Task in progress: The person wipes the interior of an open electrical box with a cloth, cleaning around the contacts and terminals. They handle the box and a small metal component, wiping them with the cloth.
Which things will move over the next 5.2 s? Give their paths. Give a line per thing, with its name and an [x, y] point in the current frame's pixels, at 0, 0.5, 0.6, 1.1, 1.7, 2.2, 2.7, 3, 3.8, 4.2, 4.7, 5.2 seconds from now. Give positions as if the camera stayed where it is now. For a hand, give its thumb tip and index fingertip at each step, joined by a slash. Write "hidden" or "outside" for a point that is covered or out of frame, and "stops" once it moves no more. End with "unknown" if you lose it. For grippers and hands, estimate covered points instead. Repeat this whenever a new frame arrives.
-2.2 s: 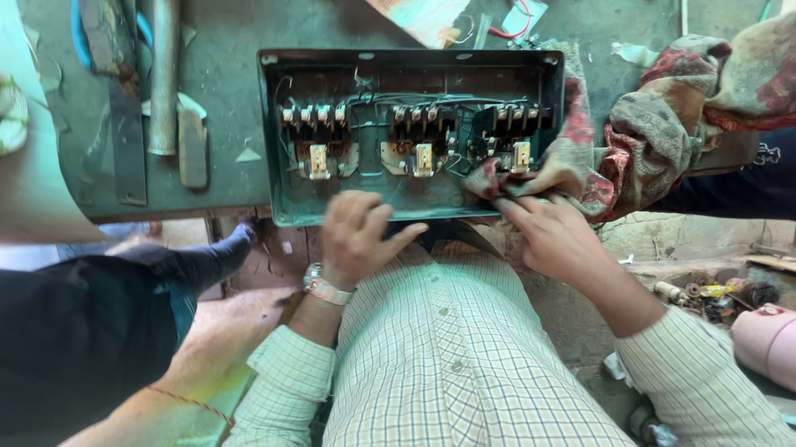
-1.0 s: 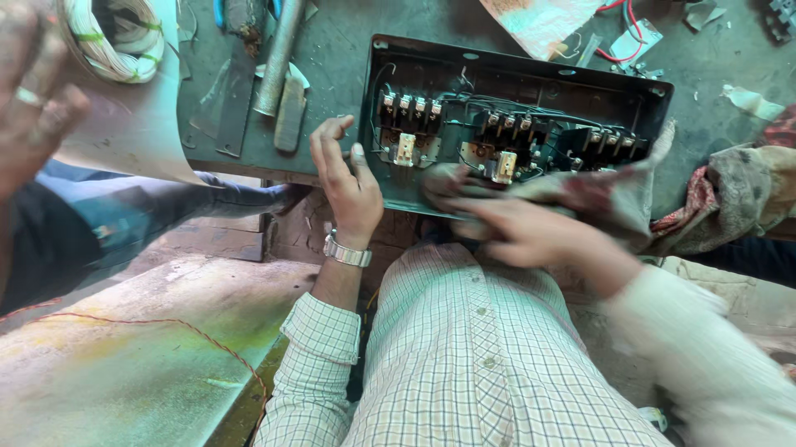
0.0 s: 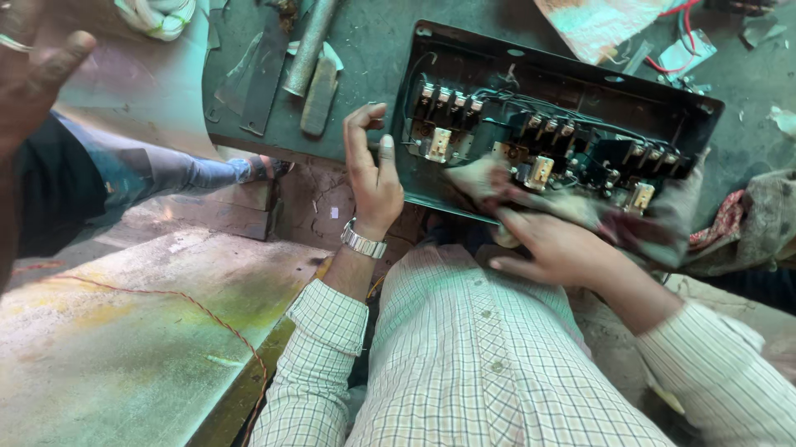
open dark metal electrical box with contacts: [547, 139] [557, 132] [560, 140] [571, 151] [491, 167] [516, 147] [534, 138] [535, 133] [536, 135] [525, 136] [524, 137] [532, 136]
long grey and red patterned cloth: [653, 233] [632, 226] [637, 231] [659, 239] [626, 272] [647, 243] [569, 219] [574, 213] [585, 224] [577, 212] [580, 217] [577, 233]
left hand: [388, 136]/[381, 106] [355, 142]/[373, 100] [361, 142]/[376, 101] [375, 158]/[384, 127] [387, 150]/[382, 138] [364, 140]/[360, 132] [372, 115]/[381, 109] [385, 127]/[381, 102] [368, 113]/[389, 104] [379, 123]/[385, 100] [374, 118]/[376, 87] [373, 115]/[372, 78]
right hand: [487, 265]/[490, 207] [412, 221]/[404, 153] [423, 226]/[405, 168] [424, 243]/[410, 201] [464, 248]/[459, 233] [580, 287]/[571, 260] [452, 241]/[463, 211] [348, 208]/[393, 143] [348, 198]/[391, 124] [364, 214]/[393, 141] [424, 238]/[438, 193] [394, 223]/[401, 170]

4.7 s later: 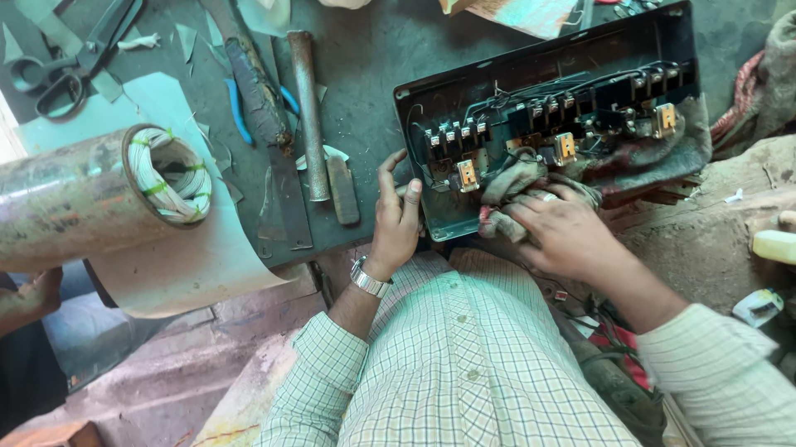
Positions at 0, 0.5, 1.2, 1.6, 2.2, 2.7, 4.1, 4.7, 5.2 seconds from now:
open dark metal electrical box with contacts: [553, 124] [561, 120] [548, 125] [564, 129] [524, 132] [543, 138] [517, 140] [519, 144] [536, 145]
long grey and red patterned cloth: [647, 161] [654, 179] [668, 161] [691, 178] [680, 172] [685, 173] [677, 174] [678, 180] [681, 184]
right hand: [509, 252]/[498, 208] [477, 254]/[457, 207] [517, 237]/[513, 187] [469, 242]/[476, 168] [493, 243]/[492, 174] [509, 226]/[500, 174] [509, 234]/[500, 182] [508, 230]/[501, 182] [510, 229]/[506, 200]

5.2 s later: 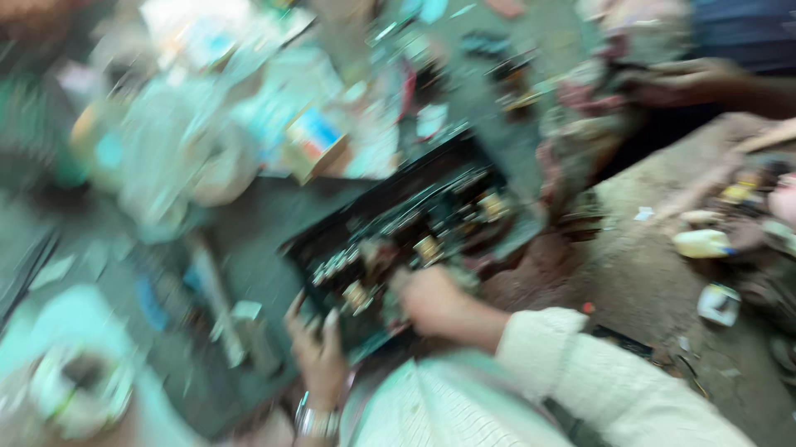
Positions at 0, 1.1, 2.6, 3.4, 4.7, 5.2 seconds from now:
open dark metal electrical box with contacts: [408, 242] [399, 225] [404, 225] [390, 234] [398, 226] [397, 231]
long grey and red patterned cloth: [529, 230] [490, 222] [427, 243] [469, 249] [486, 229] [488, 226]
left hand: [333, 311]/[306, 291] [320, 309]/[288, 287] [346, 306]/[311, 288] [309, 314]/[281, 294] [301, 314]/[284, 293] [301, 315]/[284, 293]
right hand: [423, 315]/[411, 291] [420, 321]/[393, 295] [419, 305]/[380, 278] [365, 357]/[331, 327] [364, 350]/[338, 329] [388, 355]/[364, 330]

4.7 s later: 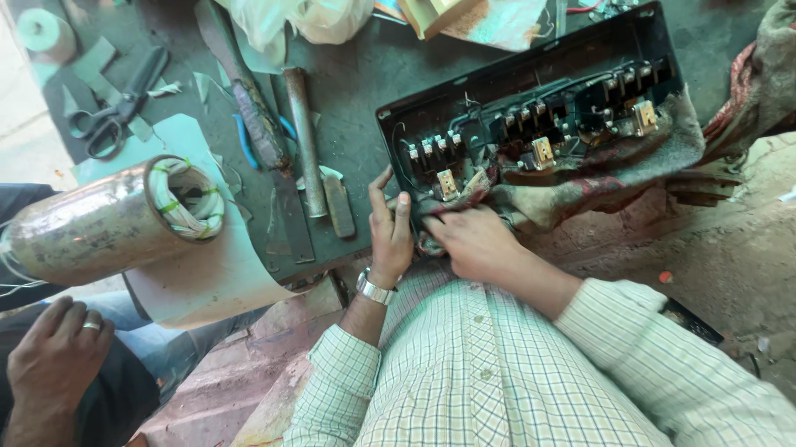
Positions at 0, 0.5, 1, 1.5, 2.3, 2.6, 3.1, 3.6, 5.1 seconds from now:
long grey and red patterned cloth: [647, 161] [652, 158] [641, 155] [628, 164] [668, 159] [664, 160] [678, 190] [680, 143] [693, 141]
left hand: [404, 196]/[390, 171] [405, 197]/[390, 171] [403, 198]/[387, 172] [405, 197]/[386, 171] [406, 199]/[393, 174] [418, 201]/[391, 172] [424, 202]/[396, 169] [418, 201]/[393, 170] [418, 201]/[396, 175]
right hand: [452, 252]/[432, 224] [477, 264]/[458, 233] [438, 249]/[448, 223] [594, 199]/[609, 201] [456, 230]/[468, 219] [469, 235]/[478, 227] [724, 235]/[754, 243] [475, 249]/[509, 193] [557, 231]/[568, 203]

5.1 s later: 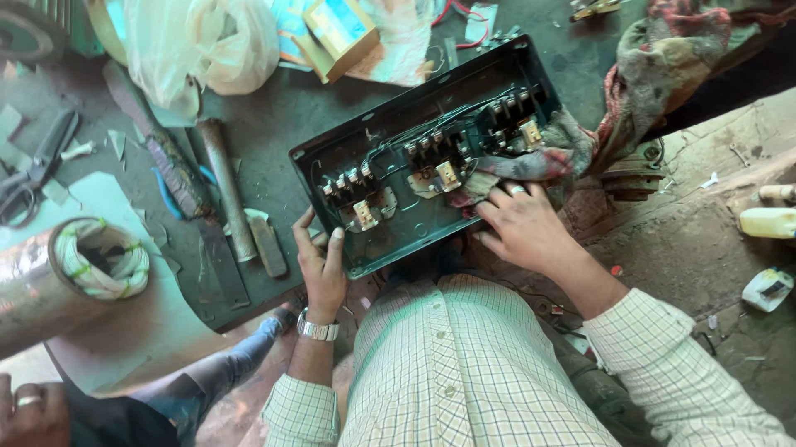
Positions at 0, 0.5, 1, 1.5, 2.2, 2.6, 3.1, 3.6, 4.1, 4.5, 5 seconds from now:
open dark metal electrical box with contacts: [429, 155] [428, 152] [438, 153] [459, 143] [442, 148] [436, 199] [429, 138] [457, 161] [418, 186] [397, 181] [405, 187]
long grey and red patterned cloth: [575, 143] [581, 146] [655, 146] [730, 114] [620, 91] [585, 192] [603, 113] [600, 166] [630, 117] [635, 102] [620, 96]
left hand: [338, 232]/[314, 209] [334, 231]/[314, 213] [339, 223]/[325, 204] [341, 204]/[331, 195] [337, 187]/[315, 174] [338, 170]/[322, 156] [314, 195]/[309, 209] [317, 206]/[314, 210] [331, 191]/[324, 194] [311, 242]/[315, 265] [320, 247]/[318, 272]
right hand: [475, 240]/[482, 212] [472, 235]/[475, 210] [780, 160]/outside [695, 191]/[712, 165] [547, 209]/[543, 194] [432, 276]/[421, 272] [607, 158]/[618, 152] [580, 176]/[584, 182] [582, 186]/[575, 185] [602, 135]/[600, 128] [572, 152]/[570, 131]

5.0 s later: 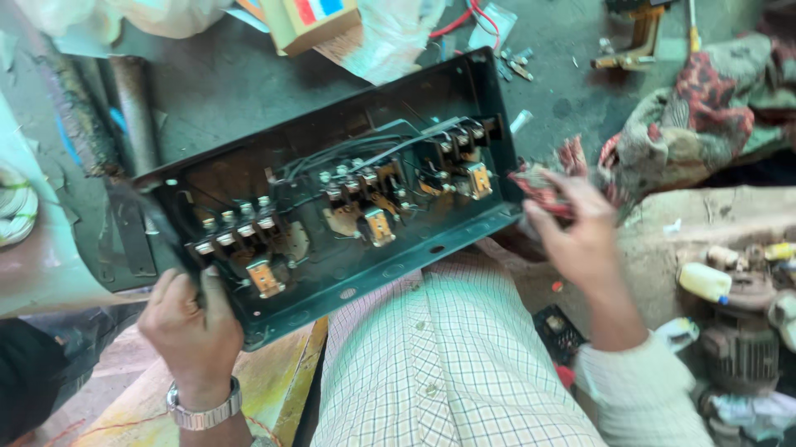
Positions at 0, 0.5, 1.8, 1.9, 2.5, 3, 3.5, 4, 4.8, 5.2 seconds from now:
open dark metal electrical box with contacts: [338, 201] [378, 209] [351, 199] [351, 202] [348, 203] [357, 197] [354, 192] [359, 191] stops
long grey and red patterned cloth: [622, 168] [593, 142] [552, 240] [550, 241] [552, 245] [561, 241] [565, 239] [564, 241] [574, 228] [569, 230]
left hand: [209, 268]/[198, 303] [233, 266]/[231, 281] [203, 243]/[198, 265] [203, 243]/[199, 265] [203, 242]/[200, 263] [209, 236]/[204, 262] [209, 232]/[203, 258] [209, 230]/[204, 256] [217, 229]/[210, 257] [219, 230]/[210, 258]
right hand: [544, 211]/[551, 186] [540, 218]/[538, 209] [388, 293]/[408, 228] [390, 294]/[410, 227] [421, 292]/[425, 259] [414, 307]/[416, 234] [424, 296]/[430, 247] [423, 285]/[425, 241] [429, 298]/[432, 244] [428, 289]/[431, 257]

